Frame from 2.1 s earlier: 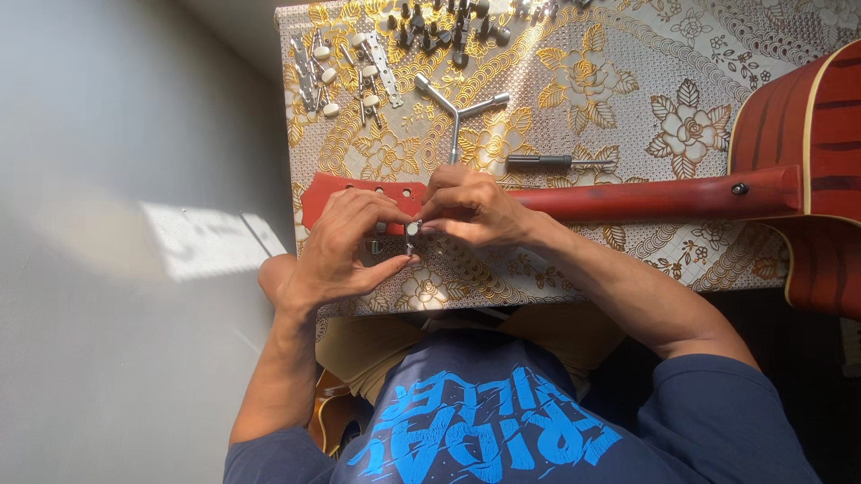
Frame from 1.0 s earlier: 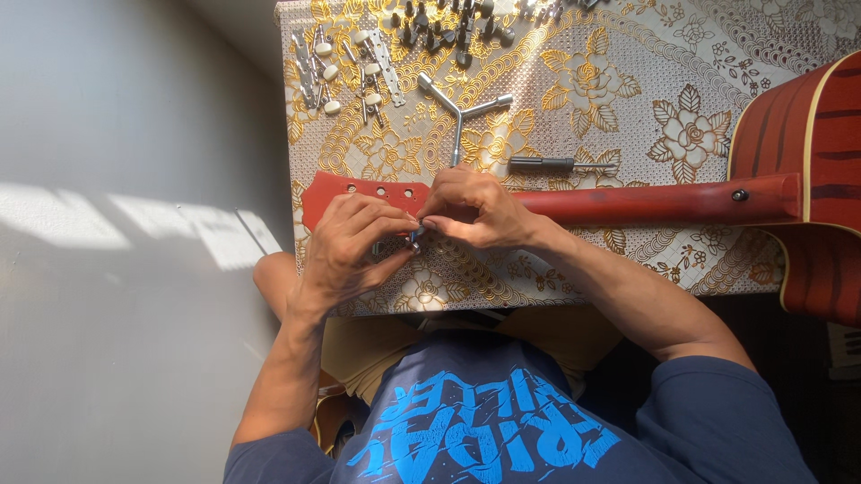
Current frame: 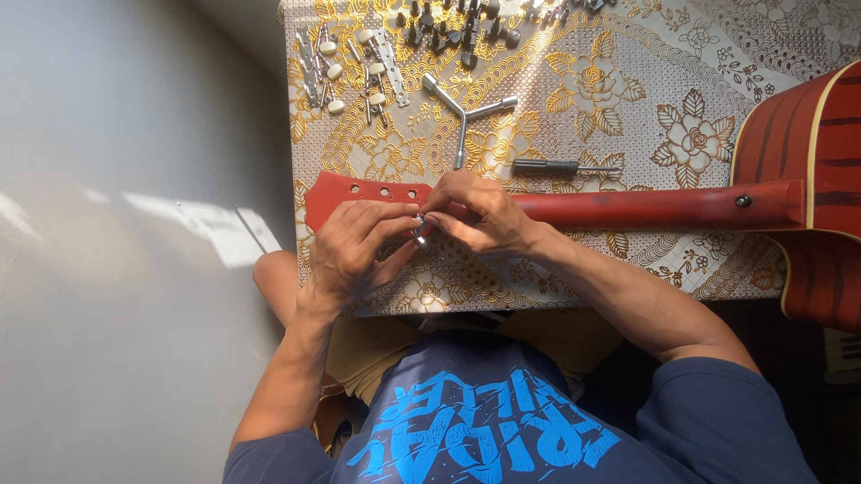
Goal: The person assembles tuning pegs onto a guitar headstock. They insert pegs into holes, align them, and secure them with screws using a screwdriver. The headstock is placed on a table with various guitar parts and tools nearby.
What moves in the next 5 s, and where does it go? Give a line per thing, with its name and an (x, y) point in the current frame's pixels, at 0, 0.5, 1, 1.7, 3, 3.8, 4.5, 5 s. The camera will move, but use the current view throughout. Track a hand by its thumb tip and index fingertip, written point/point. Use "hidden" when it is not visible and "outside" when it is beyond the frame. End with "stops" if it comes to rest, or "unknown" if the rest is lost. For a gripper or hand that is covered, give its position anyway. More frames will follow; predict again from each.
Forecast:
small screwdriver with clear red handle: hidden hidden (486, 188) (486, 188) (470, 188) (404, 221) (370, 227) (365, 234)
chrome tuning peg: (420, 231) (425, 232) (498, 121) outside hidden hidden hidden hidden
left hand: (421, 236)/(420, 222) (426, 242)/(421, 221) (433, 238)/(414, 225) (427, 236)/(413, 231) (392, 237)/(387, 213) (395, 232)/(387, 219) stops
right hand: (427, 216)/(421, 217) (431, 227)/(428, 224) (564, 70)/(571, 75) (584, 7)/(592, 21) (478, 193)/(484, 175) (426, 212)/(426, 167) (394, 218)/(393, 197) (392, 219)/(391, 208)

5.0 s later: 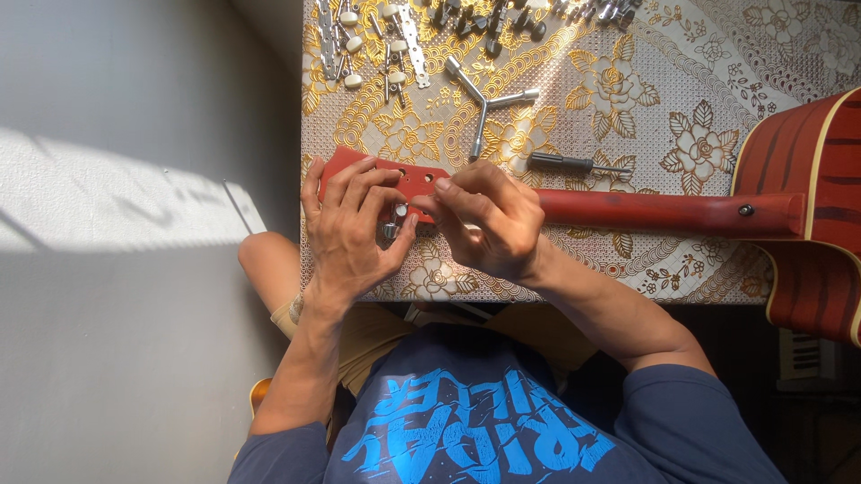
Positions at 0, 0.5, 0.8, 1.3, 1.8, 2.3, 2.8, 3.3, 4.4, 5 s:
small screwdriver with clear red handle: (430, 203) (422, 199) (415, 206) (427, 214) (414, 203) (410, 187) (411, 186) (413, 187) (420, 190) (426, 188)
right hand: (427, 197)/(432, 185) (423, 203)/(419, 198) (423, 209)/(418, 200) (434, 200)/(429, 187) (420, 210)/(417, 198) (418, 209)/(406, 195) (421, 201)/(409, 186) (422, 207)/(413, 192) (423, 210)/(425, 190) (428, 198)/(426, 184)

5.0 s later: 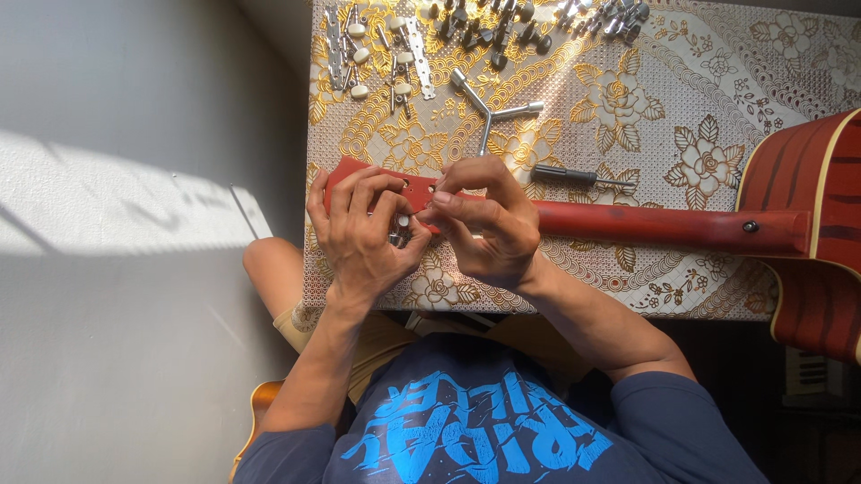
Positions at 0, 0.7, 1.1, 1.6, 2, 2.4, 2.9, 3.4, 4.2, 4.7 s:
right hand: (431, 212)/(430, 199) (436, 214)/(428, 200) (433, 214)/(428, 199) (430, 220)/(424, 205) (421, 227)/(420, 213) (421, 229)/(415, 217) (425, 213)/(426, 203) (422, 217)/(428, 200) (439, 219)/(425, 208) (431, 226)/(414, 218)

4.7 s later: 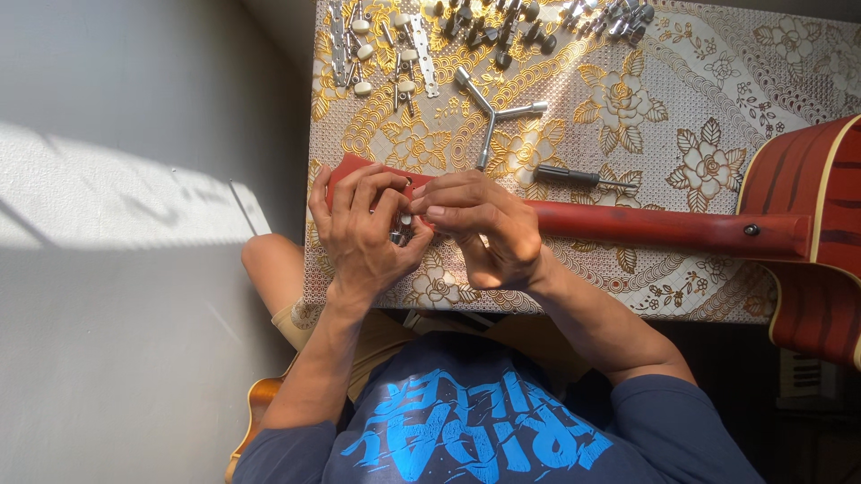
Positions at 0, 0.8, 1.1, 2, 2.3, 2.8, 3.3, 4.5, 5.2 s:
left hand: (411, 220)/(408, 216) (414, 220)/(407, 216) (412, 220)/(407, 216) (415, 220)/(410, 214) (423, 213)/(411, 215) (428, 214)/(410, 215) (415, 221)/(410, 215) (415, 221)/(408, 217) (423, 217)/(408, 217)
right hand: (436, 224)/(419, 216) (435, 213)/(431, 199) (443, 216)/(429, 202) (444, 219)/(439, 200) (436, 222)/(438, 212) (432, 228)/(431, 222) (438, 224)/(433, 212) (428, 229)/(429, 219) (421, 230)/(423, 223)

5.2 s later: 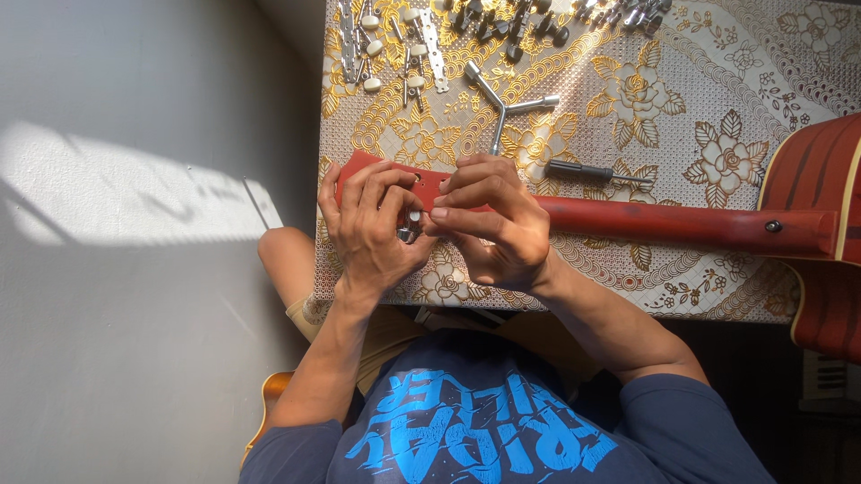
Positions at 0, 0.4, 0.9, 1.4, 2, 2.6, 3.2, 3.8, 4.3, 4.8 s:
small screwdriver with clear red handle: (433, 212) (432, 211) (486, 175) (497, 172) (507, 170) stops
chrome tuning peg: (412, 223) (412, 223) (412, 223) (412, 223) (411, 225) (410, 223) (430, 203) (581, 94) (684, 20) (673, 7)
left hand: (431, 213)/(416, 213) (429, 212)/(417, 213) (422, 217)/(416, 213) (420, 232)/(406, 208) (419, 241)/(411, 205) (432, 246)/(411, 206) (443, 245)/(417, 188) (439, 223)/(415, 195) (431, 220)/(413, 199) (397, 205)/(395, 188)
right hand: (427, 225)/(428, 218) (425, 221)/(429, 213) (462, 175)/(462, 157) (442, 193)/(442, 191) (416, 220)/(422, 208) (425, 213)/(421, 210) (455, 201)/(447, 193) outside/(703, 2) (696, 1)/(678, 2) outside

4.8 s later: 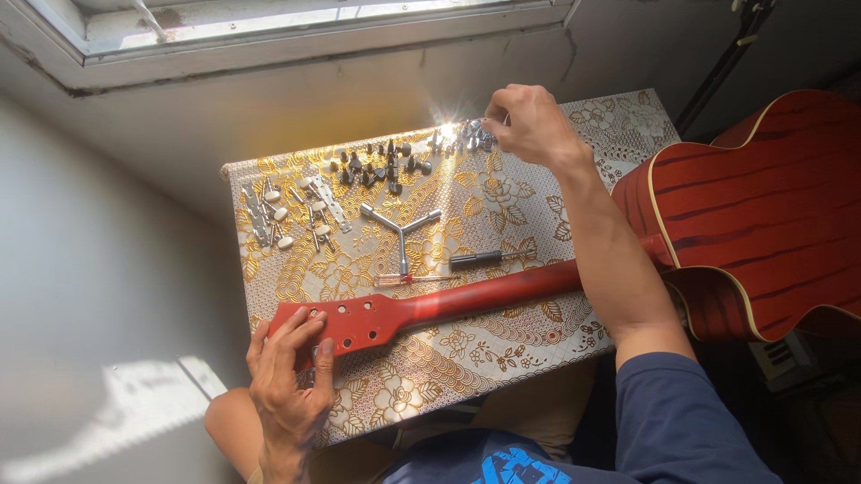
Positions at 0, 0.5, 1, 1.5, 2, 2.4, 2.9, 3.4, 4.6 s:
small screwdriver with clear red handle: (410, 280) (408, 280) (392, 281) (317, 346) (309, 351) (306, 360) (322, 335) (326, 327) (293, 361)
left hand: (326, 340)/(320, 326) (280, 354)/(289, 334) (318, 359)/(308, 336) (340, 350)/(317, 343) (339, 351)/(316, 345) (330, 345)/(317, 348) (321, 343)/(316, 345) (325, 346)/(318, 347) (322, 350)/(314, 353)
right hand: (483, 123)/(496, 127) (418, 284)/(419, 270) (391, 279)/(393, 271) (328, 341)/(316, 322) (323, 348)/(313, 328) (321, 358)/(311, 347) (320, 349)/(303, 352) (325, 341)/(314, 337) (313, 348)/(294, 343)

